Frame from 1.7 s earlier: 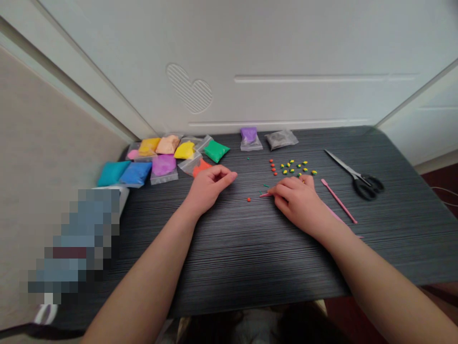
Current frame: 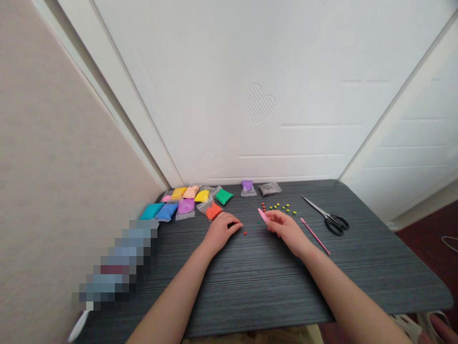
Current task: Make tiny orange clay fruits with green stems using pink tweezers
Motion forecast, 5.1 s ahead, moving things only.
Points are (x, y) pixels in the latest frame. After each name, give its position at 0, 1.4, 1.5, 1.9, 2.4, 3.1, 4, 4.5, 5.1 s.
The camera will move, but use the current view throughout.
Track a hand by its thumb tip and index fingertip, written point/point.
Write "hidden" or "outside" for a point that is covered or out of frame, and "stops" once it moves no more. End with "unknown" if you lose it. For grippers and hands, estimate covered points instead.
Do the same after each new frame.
pink plastic clay knife: (265, 218) (254, 218) (252, 219) (242, 223) (234, 225) (234, 215) (235, 219) stops
pink curved tweezers: (312, 246) (312, 246) (312, 246) (310, 245) (296, 225) (277, 221) (279, 221) (272, 222) (278, 236)
left hand: (243, 225)/(243, 226) (256, 222)/(259, 222) (251, 221)/(254, 221) (243, 217)/(245, 223) (238, 221)/(241, 226) (235, 229)/(241, 224) (236, 235)/(244, 228) (234, 231)/(242, 227) (238, 232)/(248, 229)
right hand: (267, 223)/(262, 215) (254, 226)/(252, 216) (252, 228)/(250, 219) (317, 251)/(314, 247) (295, 239)/(292, 234) (263, 225)/(258, 225) (272, 223)/(264, 222) (262, 226)/(255, 216) (257, 235)/(254, 234)

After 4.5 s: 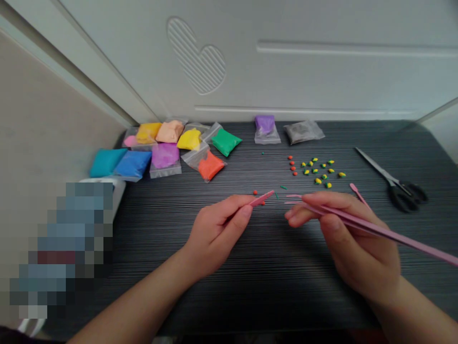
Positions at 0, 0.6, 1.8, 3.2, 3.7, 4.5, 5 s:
pink plastic clay knife: (257, 202) (264, 207) (267, 213) (240, 182) (240, 182) hidden hidden
pink curved tweezers: (365, 226) (371, 255) (367, 263) (397, 203) hidden hidden hidden
left hand: (248, 211)/(261, 200) (257, 213)/(272, 205) (261, 222)/(275, 208) (258, 196)/(260, 193) unknown
right hand: (320, 221)/(307, 198) (300, 230)/(298, 231) (298, 230)/(297, 225) (326, 190)/(320, 181) unknown

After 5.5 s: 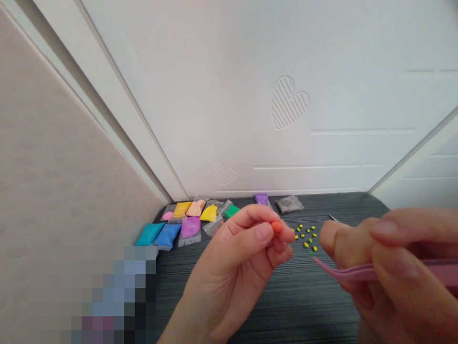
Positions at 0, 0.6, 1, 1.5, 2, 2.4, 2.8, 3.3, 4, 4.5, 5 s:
pink curved tweezers: (397, 272) (399, 272) hidden hidden hidden hidden hidden hidden hidden hidden (383, 231)
tiny orange clay fruit: (276, 227) (280, 228) (281, 231) (279, 226) (267, 230) (278, 234) (291, 238) (294, 243) (293, 242) (299, 248) (301, 245)
tiny green clay stem: (312, 256) (312, 255) (312, 255) (312, 255) (312, 256) (312, 255) (312, 253) (305, 248) (308, 249) (311, 259) (315, 256)
left hand: (271, 226)/(274, 223) (272, 229)/(283, 217) (276, 228)/(285, 219) (280, 231)/(283, 210) (260, 211)/(285, 236) (284, 232)/(282, 220) (288, 244)/(292, 225) (290, 251)/(289, 234) (292, 250)/(294, 236) (295, 256)/(298, 242) (303, 251)/(307, 235)
right hand: (400, 248)/(387, 239) (382, 247)/(375, 238) unknown

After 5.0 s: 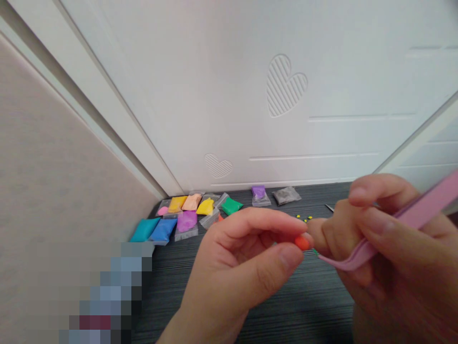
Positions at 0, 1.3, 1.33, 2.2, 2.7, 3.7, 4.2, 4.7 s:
pink curved tweezers: (397, 225) (387, 219) (389, 217) hidden hidden hidden (369, 196) (334, 207)
tiny orange clay fruit: (302, 243) (298, 239) (295, 236) (285, 227) (277, 225) (291, 236) (277, 212) (278, 214)
tiny green clay stem: (317, 253) (309, 243) (306, 240) (293, 223) (285, 221) (298, 232) (283, 209) (283, 210)
left hand: (304, 248)/(308, 231) (300, 245)/(302, 230) (298, 242)/(300, 228) (282, 226)/(286, 220) (274, 221)/(278, 214) (296, 235)/(289, 227) (280, 215)/(276, 206) (282, 218)/(276, 209)
right hand: (358, 215)/(351, 201) (374, 201)/(347, 203) (382, 199)/(354, 207) unknown

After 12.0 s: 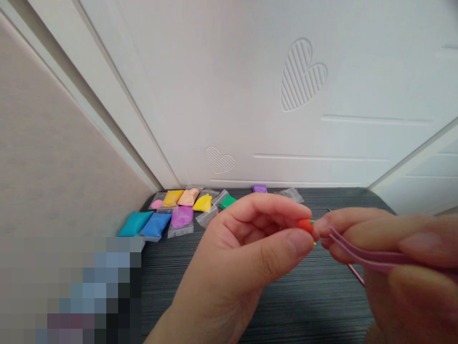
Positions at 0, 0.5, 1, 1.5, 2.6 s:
pink curved tweezers: (397, 262) hidden hidden (326, 283) (316, 287)
tiny orange clay fruit: (305, 226) (297, 215) (249, 198) (248, 235) (284, 274)
left hand: (311, 239)/(310, 218) (295, 215)/(303, 207) (248, 207)/(252, 189) (249, 236)/(251, 229) (285, 275)/(286, 271)

